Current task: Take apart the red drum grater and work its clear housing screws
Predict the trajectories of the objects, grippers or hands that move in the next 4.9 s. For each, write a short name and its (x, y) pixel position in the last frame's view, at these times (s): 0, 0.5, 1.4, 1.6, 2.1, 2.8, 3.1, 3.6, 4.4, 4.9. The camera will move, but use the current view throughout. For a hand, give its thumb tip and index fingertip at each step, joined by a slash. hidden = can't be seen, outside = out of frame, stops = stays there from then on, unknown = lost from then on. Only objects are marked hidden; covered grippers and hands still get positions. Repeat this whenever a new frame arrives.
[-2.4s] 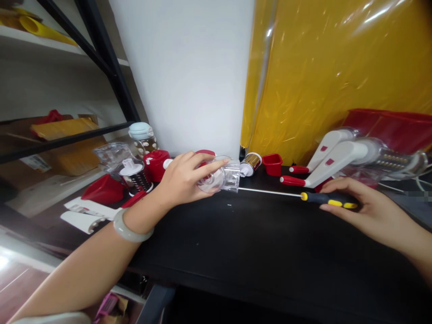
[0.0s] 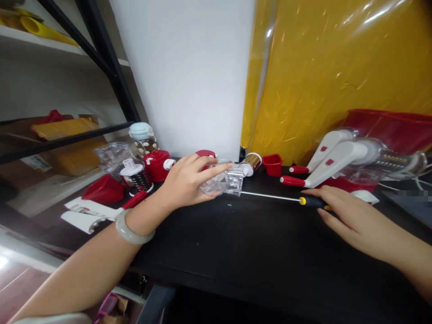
clear plastic grater housing: (221, 179) (221, 179) (220, 180) (217, 181) (216, 186) stops
left hand: (220, 189)/(230, 166) (219, 189)/(228, 166) (220, 190)/(228, 164) (217, 193)/(227, 161) (217, 200)/(225, 161) stops
right hand: (316, 210)/(304, 195) (316, 204)/(304, 194) (317, 207)/(314, 190) (317, 206)/(311, 193) (323, 203)/(320, 193) (313, 209)/(312, 197) (314, 207)/(313, 195) (310, 211)/(310, 199) (311, 211)/(312, 200) (313, 210)/(314, 200)

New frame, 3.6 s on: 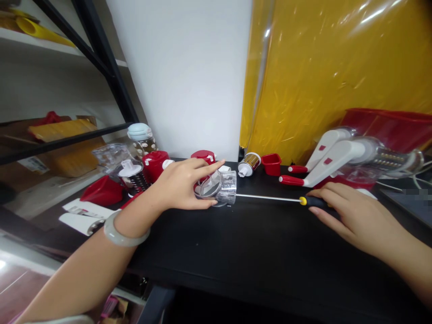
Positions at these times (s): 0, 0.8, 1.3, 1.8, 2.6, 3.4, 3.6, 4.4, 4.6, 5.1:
clear plastic grater housing: (215, 187) (215, 187) (215, 187) (215, 170) (219, 158) (216, 176) (216, 178) (220, 187) stops
black and yellow screwdriver: (303, 201) (303, 202) (304, 203) (304, 202) (301, 201) (308, 196) (310, 195) (307, 200) (307, 199) (311, 199)
left hand: (216, 201)/(223, 162) (215, 200)/(223, 162) (215, 200)/(223, 162) (201, 168)/(229, 171) (213, 163)/(232, 157) (214, 189)/(228, 160) (215, 192)/(227, 161) (219, 200)/(232, 170) stops
right hand: (309, 210)/(309, 198) (310, 210)/(311, 199) (312, 209)/(313, 199) (315, 206)/(313, 202) (313, 205)/(309, 200) (317, 202)/(312, 194) (318, 202)/(313, 194) (316, 204)/(310, 198) (318, 204)/(311, 197) (323, 200)/(319, 196)

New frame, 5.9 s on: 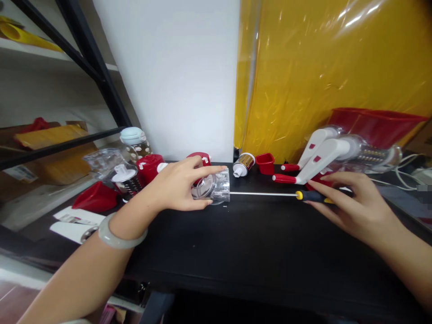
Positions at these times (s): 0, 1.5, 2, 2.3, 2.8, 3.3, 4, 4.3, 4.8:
right hand: (311, 197)/(311, 182) (304, 202)/(314, 200) (310, 195)/(304, 185) (311, 193)/(305, 178) (308, 197)/(304, 186) (305, 196)/(299, 184) (306, 197)/(301, 185) (306, 195)/(301, 180) (304, 199)/(299, 185)

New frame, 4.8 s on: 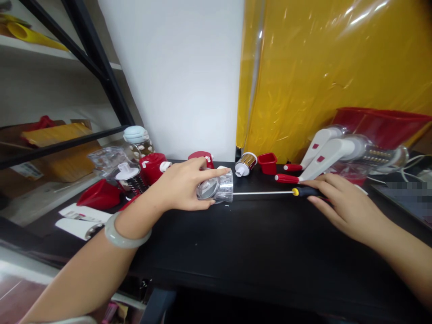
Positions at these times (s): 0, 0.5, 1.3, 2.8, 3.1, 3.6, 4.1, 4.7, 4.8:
right hand: (306, 200)/(301, 185) (311, 196)/(306, 187) (307, 200)/(301, 186) (307, 198)/(300, 181) (303, 204)/(308, 199) (306, 201)/(300, 191) (304, 203)/(304, 201) (303, 203)/(300, 194) (304, 203)/(301, 195)

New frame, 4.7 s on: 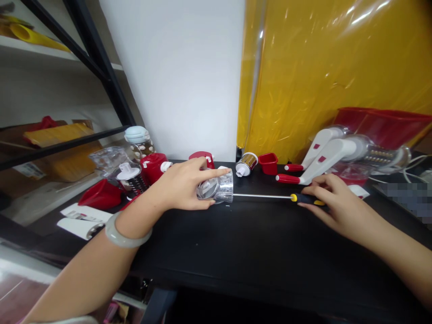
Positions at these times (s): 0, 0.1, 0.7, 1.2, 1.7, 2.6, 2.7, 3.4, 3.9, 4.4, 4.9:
clear plastic grater housing: (215, 186) (215, 186) (215, 186) (215, 186) (214, 186) (215, 187) (215, 187) (207, 173) (216, 163) (208, 154) (217, 161)
black and yellow screwdriver: (294, 197) (294, 197) (297, 197) (295, 195) (296, 200) (297, 199) (295, 200) (298, 197) (289, 206) stops
left hand: (213, 199)/(227, 171) (213, 200)/(227, 171) (213, 199)/(227, 171) (213, 200)/(227, 170) (213, 199)/(226, 171) (213, 199)/(227, 170) (213, 199)/(227, 170) (206, 189)/(215, 153) (206, 174)/(219, 165) (201, 167)/(217, 174) (207, 174)/(225, 180)
right hand: (304, 203)/(301, 194) (305, 203)/(303, 195) (303, 202)/(307, 194) (308, 200)/(301, 188) (305, 204)/(306, 200) (303, 205)/(304, 194) (302, 206)/(300, 190) (301, 203)/(300, 196) (291, 211)/(292, 209) (292, 214)/(292, 212) (292, 212)/(288, 206)

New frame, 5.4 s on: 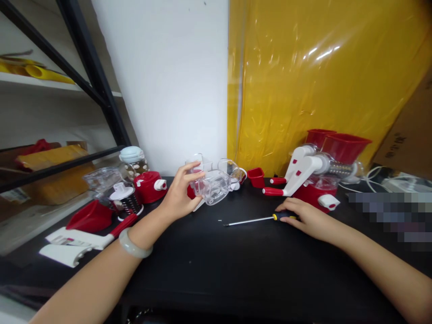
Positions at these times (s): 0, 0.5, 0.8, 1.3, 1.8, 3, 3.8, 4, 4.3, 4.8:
clear plastic grater housing: (213, 182) (218, 185) (220, 188) (220, 189) (217, 185) (215, 181) (214, 179) (214, 179) (215, 180) (211, 176)
black and yellow screwdriver: (275, 217) (273, 214) (273, 213) (271, 211) (254, 212) stops
left hand: (202, 190)/(205, 175) (206, 196)/(212, 177) (207, 200)/(209, 179) (208, 201)/(214, 183) (208, 196)/(215, 179) (206, 194)/(221, 190) (206, 193)/(223, 192) (207, 194)/(223, 192) (207, 194)/(224, 193) (211, 197)/(230, 206)
right hand: (279, 219)/(276, 214) (281, 214)/(275, 211) (281, 212)/(274, 207) (282, 208)/(276, 205) (236, 188)/(235, 187) (240, 194)/(236, 188) (240, 192)/(237, 189) (241, 191)/(239, 190) (240, 194)/(238, 195) (245, 188)/(234, 187)

